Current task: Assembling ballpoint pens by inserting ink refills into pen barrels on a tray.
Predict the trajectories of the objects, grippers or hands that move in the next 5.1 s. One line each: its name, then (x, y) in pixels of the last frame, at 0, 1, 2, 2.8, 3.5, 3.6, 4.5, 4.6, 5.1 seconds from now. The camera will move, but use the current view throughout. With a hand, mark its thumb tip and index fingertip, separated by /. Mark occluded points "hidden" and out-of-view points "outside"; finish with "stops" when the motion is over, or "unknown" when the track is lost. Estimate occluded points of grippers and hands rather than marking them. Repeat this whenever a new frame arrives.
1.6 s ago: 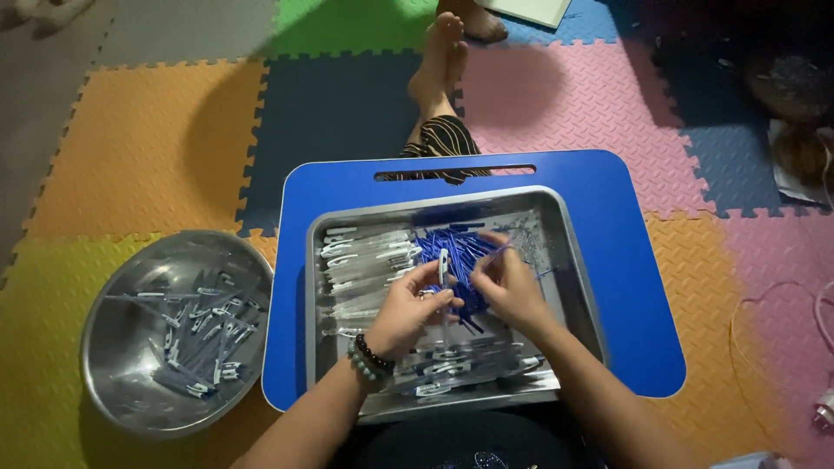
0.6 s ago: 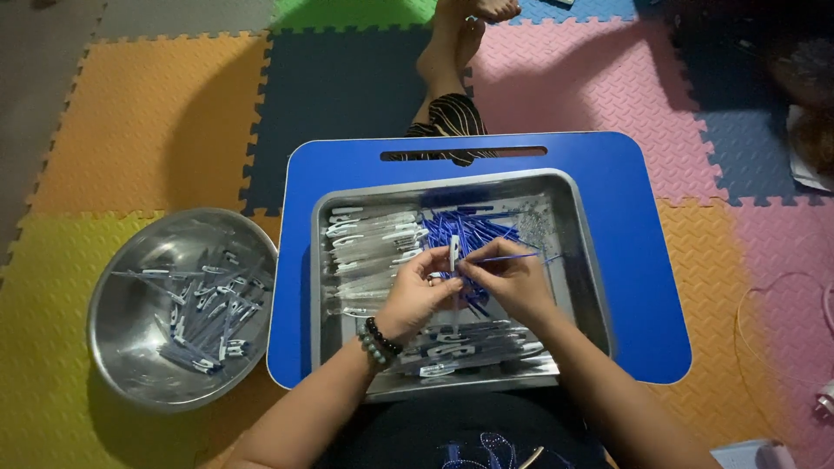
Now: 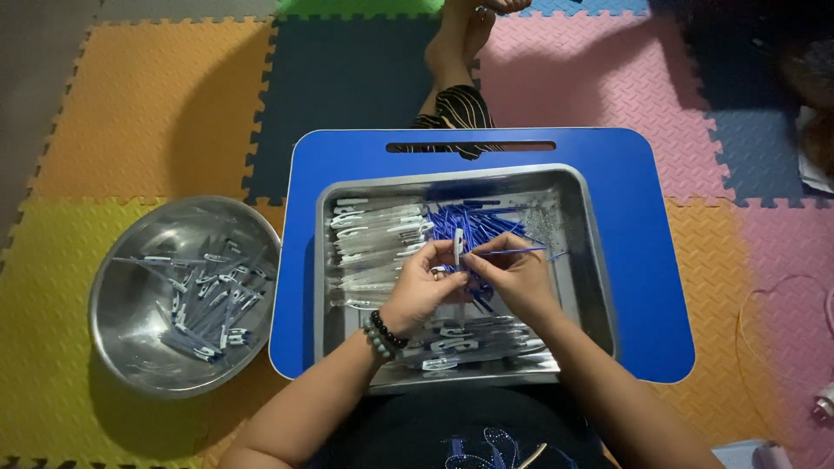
clear pen barrel with white clip: (459, 267) (460, 266) (460, 292) (438, 281) (434, 283) (435, 278) hidden hidden hidden
thin blue ink refill: hidden hidden hidden (479, 251) (492, 238) (506, 232) (578, 192) (589, 178) (579, 191)
left hand: (470, 278)/(460, 241) (467, 270)/(461, 244) (467, 279)/(470, 245) (453, 255)/(459, 257) (453, 256)/(458, 256) (446, 248)/(453, 247) (395, 228)/(374, 193) (419, 243)/(415, 216) (427, 311)/(421, 302)
right hand: (461, 264)/(473, 257) (481, 254)/(491, 221) (488, 235)/(492, 227) (486, 237)/(471, 240) (504, 230)/(490, 230) (510, 229)/(494, 230) (577, 202)/(563, 193) (582, 191)/(575, 181) (565, 200)/(571, 192)

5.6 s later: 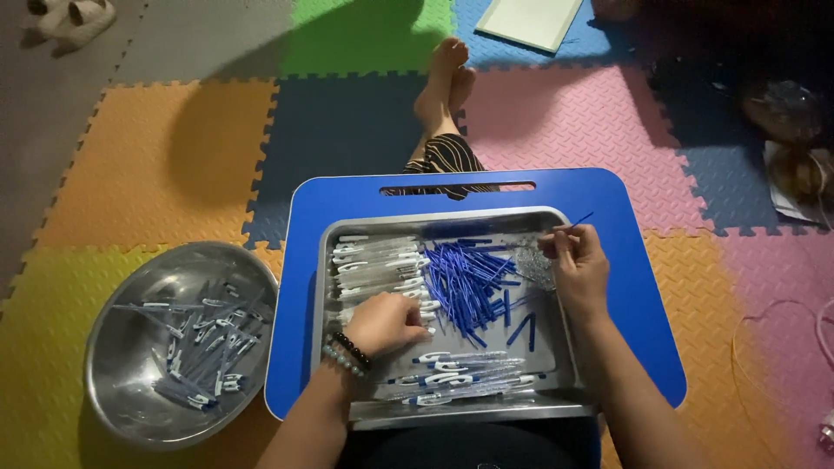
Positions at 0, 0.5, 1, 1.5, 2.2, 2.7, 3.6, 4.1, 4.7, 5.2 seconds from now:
clear pen barrel with white clip: hidden hidden hidden hidden (467, 316) (432, 276) (446, 289) (445, 287) (443, 291) (456, 309)
thin blue ink refill: (568, 228) (569, 227) (573, 226) (578, 226) (571, 230) (507, 232) (484, 271) (485, 269) hidden hidden
left hand: (423, 335)/(412, 330) (423, 325)/(410, 327) (432, 360)/(431, 357) (430, 358)/(429, 356) (475, 318)/(472, 301) (437, 282)/(436, 251) (454, 295)/(450, 265) (455, 295)/(447, 260) (446, 290)/(443, 261) (456, 315)/(462, 287)
right hand: (561, 232)/(557, 228) (564, 232)/(559, 231) (567, 231)/(556, 232) (566, 234)/(558, 238) (566, 233)/(555, 239) (481, 255)/(484, 244) (454, 284)/(460, 278) (454, 285)/(460, 274) (466, 285)/(469, 251) (476, 258)/(473, 263)

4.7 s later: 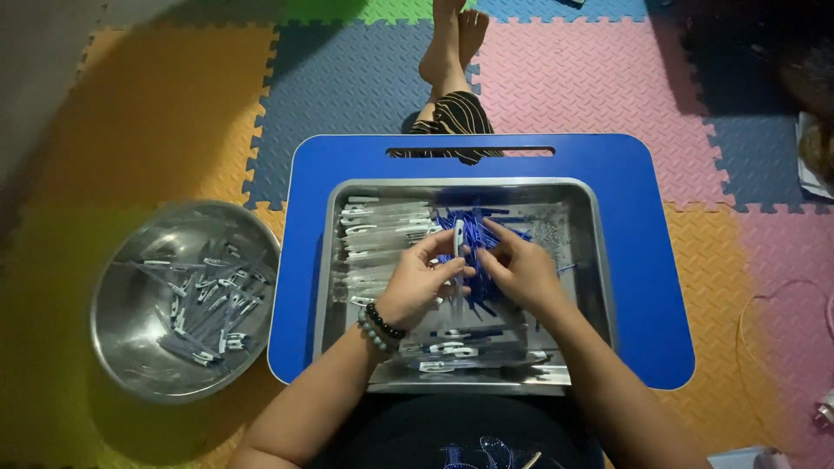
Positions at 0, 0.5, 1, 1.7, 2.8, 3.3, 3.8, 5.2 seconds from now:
clear pen barrel with white clip: (459, 261) (471, 279) (463, 289) (446, 283) hidden hidden hidden hidden
clear pen barrel with white clip: hidden hidden hidden hidden hidden hidden (481, 322) (469, 278)
thin blue ink refill: hidden hidden hidden (487, 237) (585, 211) (603, 206) (606, 207) (516, 253)
left hand: (462, 259)/(459, 229) (471, 286)/(478, 257) (470, 275)/(474, 238) (461, 256)/(468, 245) (381, 215)/(372, 206) (453, 329)/(447, 330) (449, 329)/(447, 326) (476, 281)/(469, 235)
right hand: (483, 255)/(487, 220) (495, 226)/(491, 232) (497, 224)/(495, 220) (507, 217)/(492, 225) (566, 213)/(574, 211) (592, 202)/(591, 204) (599, 200)/(594, 201) (480, 265)/(486, 254)

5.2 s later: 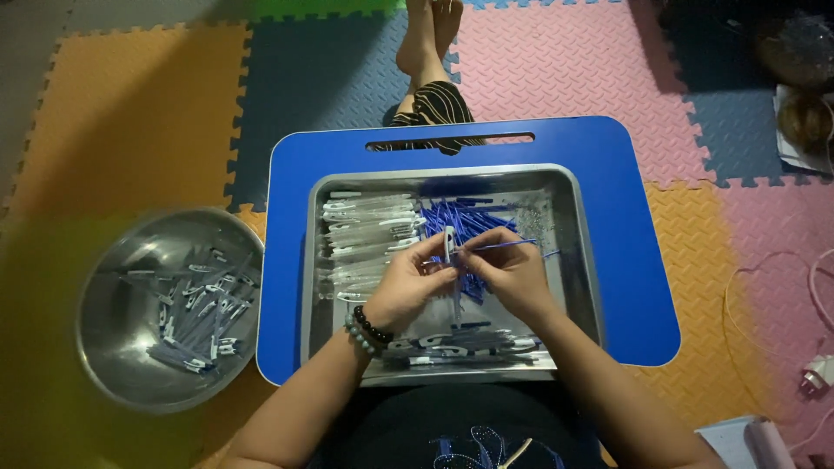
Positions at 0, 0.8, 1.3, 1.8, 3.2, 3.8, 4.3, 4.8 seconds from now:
clear pen barrel with white clip: (453, 274) (456, 276) (451, 272) (462, 300) (445, 295) (383, 251) (359, 239) (362, 262)
thin blue ink refill: hidden hidden hidden hidden (480, 247) (564, 191) (569, 192) (573, 189)
left hand: (460, 277)/(452, 230) (459, 275)/(448, 232) (456, 273)/(444, 231) (470, 297)/(469, 257) (454, 276)/(464, 260) (375, 257)/(382, 252) (357, 236)/(341, 194) (403, 286)/(404, 277)
right hand: (463, 260)/(469, 248) (457, 265)/(472, 256) (470, 255)/(487, 214) (470, 245)/(472, 253) (488, 231)/(483, 235) (554, 202)/(556, 201) (559, 201)/(559, 199) (561, 198)/(565, 195)

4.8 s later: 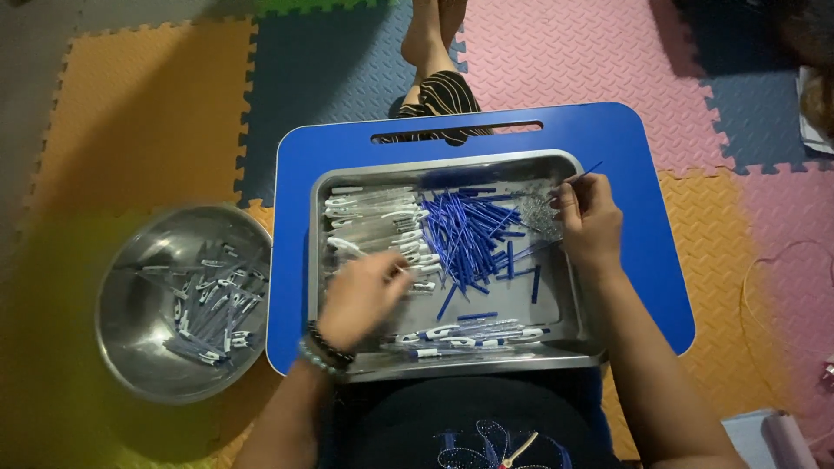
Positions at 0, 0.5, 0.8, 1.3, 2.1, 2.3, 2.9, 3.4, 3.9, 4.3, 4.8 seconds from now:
clear pen barrel with white clip: hidden hidden hidden (477, 320) (482, 326) (478, 325) (462, 282) (457, 298) (455, 301) (456, 301) (449, 297)
thin blue ink refill: (579, 177) (567, 183) (567, 183) (567, 185) (563, 186) (563, 184) (538, 221) (495, 256) (494, 258) (492, 268) hidden
left hand: (407, 280)/(407, 271) (439, 337)/(438, 330) (425, 338)/(426, 330) (431, 346)/(430, 330) (446, 335)/(444, 330) (455, 335)/(457, 329) (447, 265)/(452, 252) (446, 246)/(444, 247) (446, 247)/(445, 251) (447, 251)/(444, 252) (440, 248)/(441, 244)
right hand: (566, 186)/(570, 183) (558, 188)/(562, 189) (556, 190)/(562, 191) (556, 190)/(561, 192) (553, 192)/(558, 193) (553, 194)/(558, 192) (508, 233)/(517, 222) (461, 276)/(468, 261) (460, 284)/(466, 266) (455, 282)/(462, 274) (472, 270)/(479, 225)

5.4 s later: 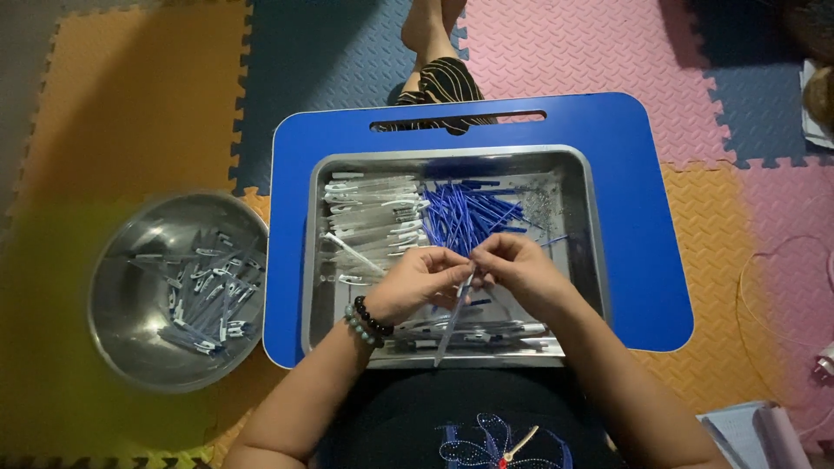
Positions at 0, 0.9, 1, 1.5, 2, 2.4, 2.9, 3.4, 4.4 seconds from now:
clear pen barrel with white clip: (455, 315) (462, 285) (464, 301) (443, 327) (429, 324) (423, 306) (382, 259) (369, 264) hidden
thin blue ink refill: hidden hidden hidden (479, 254) (476, 251) (545, 221) (565, 222) (565, 215) hidden
left hand: (470, 267)/(470, 263) (458, 248)/(460, 251) (464, 254)/(466, 257) (463, 270)/(467, 269) (454, 268)/(457, 265) (426, 250)/(430, 242) (347, 237)/(346, 229) (348, 263)/(350, 234) (403, 324)/(402, 317)
right hand: (471, 252)/(472, 257) (480, 243)/(462, 255) (477, 245)/(465, 260) (490, 238)/(482, 238) (492, 224)/(489, 228) (552, 202)/(555, 197) (573, 211)/(576, 205) (570, 210)/(578, 207) unknown

